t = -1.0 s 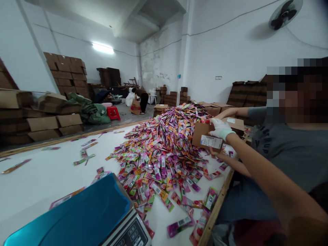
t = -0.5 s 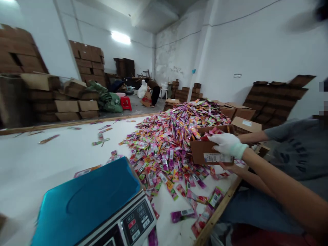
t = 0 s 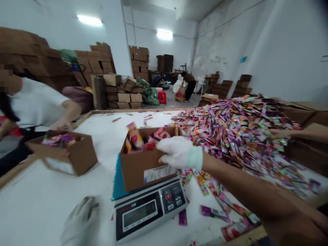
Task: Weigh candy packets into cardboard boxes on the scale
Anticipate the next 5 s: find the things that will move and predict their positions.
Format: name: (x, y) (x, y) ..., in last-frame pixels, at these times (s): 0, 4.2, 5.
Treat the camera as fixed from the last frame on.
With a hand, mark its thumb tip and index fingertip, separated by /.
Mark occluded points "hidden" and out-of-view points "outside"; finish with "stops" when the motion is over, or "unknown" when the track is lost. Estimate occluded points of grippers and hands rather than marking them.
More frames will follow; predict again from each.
left hand: (96, 205)/(96, 200) (92, 207)/(94, 203) (74, 182)/(75, 171)
right hand: (158, 159)/(159, 154) (132, 149)/(130, 152) (128, 123)/(134, 119)

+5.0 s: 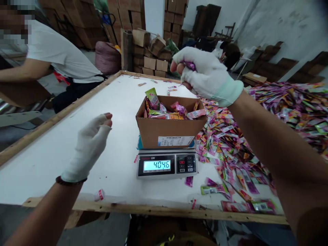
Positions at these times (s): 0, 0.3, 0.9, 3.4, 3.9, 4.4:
open cardboard box with white label: (171, 124) (171, 124) (170, 125) hidden (129, 84) (129, 84)
open cardboard box with white label: hidden hidden (253, 169) outside (302, 151) (173, 123)
purple candy packet: (190, 66) (196, 67) (213, 70) hidden hidden hidden
left hand: (110, 123)/(110, 116) (172, 101)/(176, 95) (177, 127)/(176, 125) unknown
right hand: (167, 74)/(173, 72) (173, 74)/(181, 72) (198, 70)/(198, 79) (305, 149)/(306, 137) (313, 145)/(312, 142) (183, 125)/(184, 123)

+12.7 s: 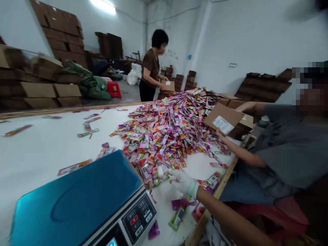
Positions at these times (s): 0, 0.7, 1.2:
open cardboard box with white label: (223, 120) (223, 120) (231, 143)

